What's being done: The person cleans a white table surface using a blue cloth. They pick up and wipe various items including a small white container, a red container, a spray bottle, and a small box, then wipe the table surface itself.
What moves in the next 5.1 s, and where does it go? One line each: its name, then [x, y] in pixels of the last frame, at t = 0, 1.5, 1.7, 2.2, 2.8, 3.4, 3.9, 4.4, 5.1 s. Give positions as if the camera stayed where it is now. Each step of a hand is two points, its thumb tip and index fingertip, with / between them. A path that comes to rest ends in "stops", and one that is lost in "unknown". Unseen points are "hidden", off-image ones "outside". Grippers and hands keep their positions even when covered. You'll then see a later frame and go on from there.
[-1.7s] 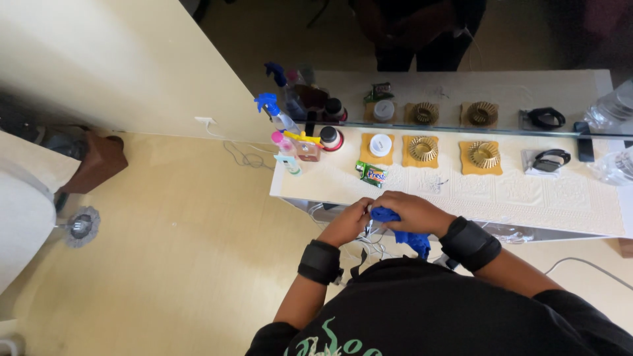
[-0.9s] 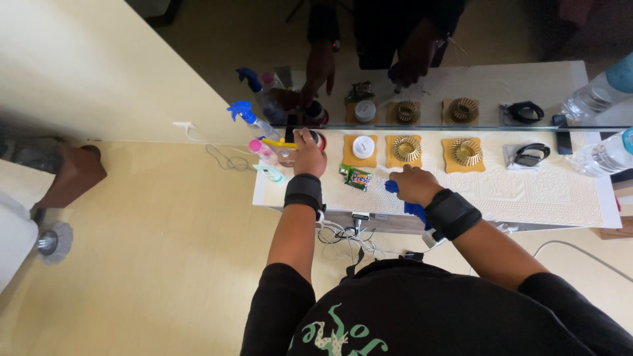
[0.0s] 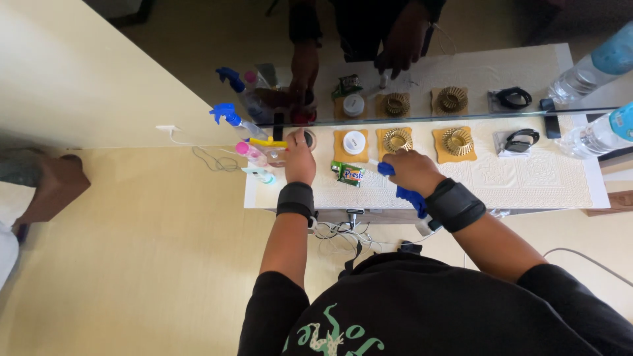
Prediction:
blue cloth: [408, 194] [356, 210] [383, 227] [409, 241] [438, 216] [438, 214] [427, 215] [401, 222] [407, 236]
small white bottle: [374, 163] [385, 171] stops
small jar with black lid: [306, 139] [340, 197] [343, 198] [379, 205] [426, 177] stops
round red container: [303, 143] [303, 143] [303, 143] [303, 143] [303, 143] [303, 143] [305, 149] [305, 151] [318, 176]
left hand: [305, 149]/[302, 128] [333, 180]/[338, 180] [349, 189]/[347, 188] [386, 219]/[375, 180] [329, 165]/[316, 151] [319, 171]/[311, 148] [323, 178]/[310, 149] [315, 170]/[311, 155] [321, 188]/[312, 162]
right hand: [392, 179]/[386, 164] [358, 213]/[351, 208] [366, 220]/[363, 200] [379, 231]/[369, 192] [417, 190]/[427, 164] [418, 188]/[433, 155] [399, 196]/[397, 187] [384, 193]/[393, 193] [390, 228]/[388, 207]

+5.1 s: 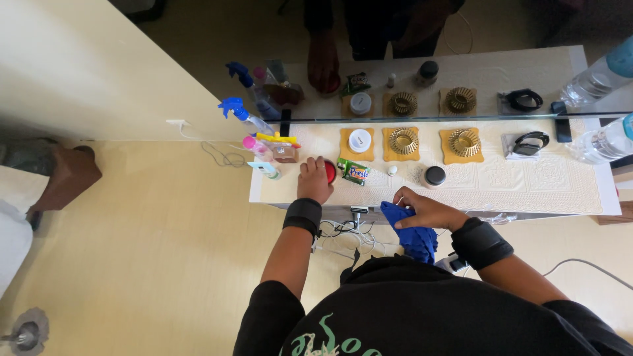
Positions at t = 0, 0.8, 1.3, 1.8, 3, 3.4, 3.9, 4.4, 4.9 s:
blue cloth: [413, 234] [412, 231] [393, 218] [407, 238] [395, 225] [361, 211] [383, 219] [394, 232] [388, 222]
round red container: [326, 172] [328, 178] [329, 184] [329, 184] [332, 189] [341, 197] [344, 204] [360, 201] [364, 176]
clear round lid: hidden [330, 172] [362, 199] [362, 206] [360, 172] stops
left hand: [328, 186]/[320, 159] [339, 188]/[314, 162] [371, 213]/[360, 177] [370, 225]/[361, 178] [338, 202]/[325, 172] [337, 189]/[347, 186] [354, 214]/[353, 193] [365, 221]/[364, 180] [364, 194]/[363, 161]
right hand: [397, 227]/[395, 206] [394, 223]/[392, 204] [386, 213]/[380, 187] [392, 228]/[372, 208] [380, 211]/[381, 187] [355, 209]/[357, 190] [374, 210]/[370, 194] [378, 221]/[370, 194] [377, 213]/[369, 177]

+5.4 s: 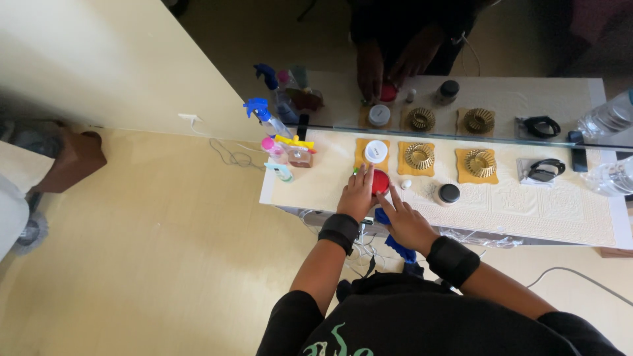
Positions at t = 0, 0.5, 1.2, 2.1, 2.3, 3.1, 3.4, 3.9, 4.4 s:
blue cloth: [398, 244] [405, 246] [406, 249] [379, 244] [389, 245] [403, 258] [399, 255] [403, 246] [430, 223]
pale green tube: [280, 171] [280, 171] [281, 171] [351, 217] [355, 224] [366, 244] [359, 239] [357, 225] [406, 193]
left hand: [377, 198]/[370, 163] [374, 199]/[370, 168] [299, 178]/[274, 167] [356, 222]/[352, 199] [361, 230]/[353, 208] [365, 256]/[358, 231] [357, 255]/[350, 234] [357, 241]/[343, 226] [348, 231]/[342, 201]
right hand: [388, 228]/[379, 191] [394, 227]/[385, 198] [396, 229]/[387, 203] [370, 230]/[355, 207] [374, 228]/[359, 208] [382, 243]/[373, 226] [382, 238]/[369, 226] [382, 228]/[377, 199] [418, 194]/[417, 185]

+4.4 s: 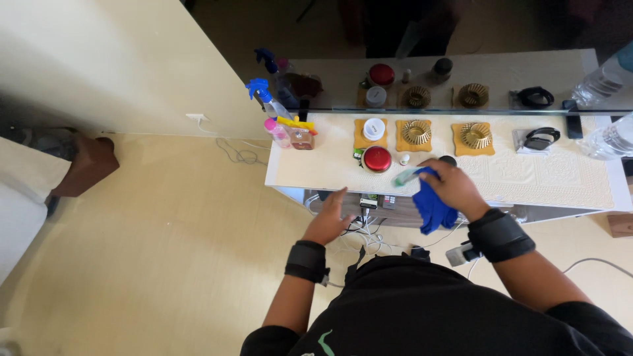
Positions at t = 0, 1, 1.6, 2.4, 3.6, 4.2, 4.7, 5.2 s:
blue cloth: [433, 206] [429, 197] [426, 201] [368, 203] [423, 229] [418, 228] [436, 248] [372, 207]
pale green tube: [408, 176] [419, 162] [422, 156] stops
square perfume bottle: [302, 140] [303, 141] [299, 147] [344, 180] [402, 178] [407, 172] stops
pink and yellow flower-shaped frame: [297, 126] [297, 126] [297, 126] [297, 126] [297, 126] [295, 127] [300, 136] [333, 167]
left hand: [353, 219]/[346, 189] [302, 155]/[300, 133] [300, 155]/[299, 148] [344, 188]/[338, 181] [354, 177]/[360, 159] [312, 151]/[312, 120] [319, 155]/[315, 143] [334, 189]/[328, 182]
right hand: [420, 178]/[419, 169] [427, 168]/[432, 146] [417, 176]/[417, 151] [360, 189]/[357, 172] [400, 194]/[408, 183] [408, 187]/[420, 177] [407, 217]/[419, 215] [358, 202]/[365, 185]

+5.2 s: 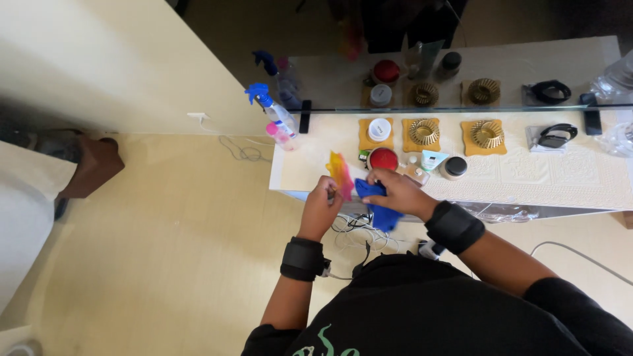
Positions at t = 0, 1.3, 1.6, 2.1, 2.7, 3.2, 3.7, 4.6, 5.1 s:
blue cloth: [381, 211] [391, 230] [391, 227] [408, 216] [418, 221] [404, 214] [396, 206] [393, 205] [414, 205]
pink and yellow flower-shaped frame: [340, 175] [356, 186] [364, 183] [381, 167] [407, 152] [409, 133] [405, 128] [397, 132] [389, 138]
left hand: [341, 194]/[334, 186] [340, 202]/[346, 188] [349, 202]/[356, 189] [350, 207]/[344, 183] [347, 211]/[340, 186] [342, 214]/[333, 193] [341, 218]/[332, 196] [344, 216]/[336, 194] [345, 210]/[338, 187]
right hand: [366, 206]/[373, 188] [380, 220]/[360, 182] [380, 216]/[365, 184] [401, 207]/[388, 172] [408, 195]/[404, 162] [398, 184]/[404, 148] [395, 175]/[401, 141] [391, 178]/[396, 145] [409, 176]/[405, 147]

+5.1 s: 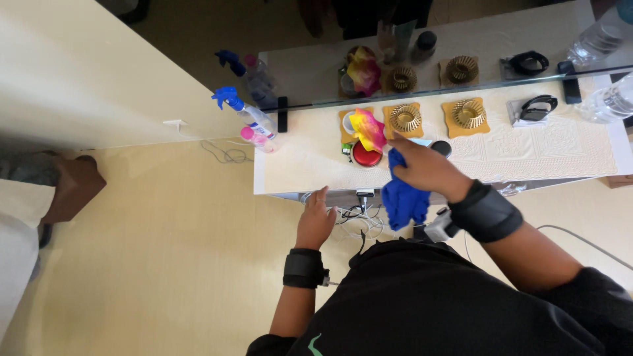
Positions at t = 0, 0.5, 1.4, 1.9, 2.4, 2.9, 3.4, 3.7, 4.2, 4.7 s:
blue cloth: [405, 198] [504, 182] [476, 183] [480, 178] [479, 184] [482, 171] [486, 170] [500, 173] [492, 191] [474, 183]
left hand: [336, 209]/[326, 187] [342, 161]/[332, 143] [342, 157]/[346, 151] [346, 148]/[341, 143] [427, 132]/[408, 120] [422, 130]/[397, 120] [422, 130]/[401, 123] [386, 141]/[371, 121] [276, 150]/[238, 153] [274, 145]/[250, 141]
right hand: [397, 169]/[389, 140] [497, 151]/[488, 133] [473, 159]/[468, 138] [477, 153]/[476, 132] [472, 159]/[463, 141] [468, 147]/[473, 107] [471, 147]/[465, 123] [479, 154]/[470, 122] [476, 168]/[489, 152] [469, 170]/[481, 152]

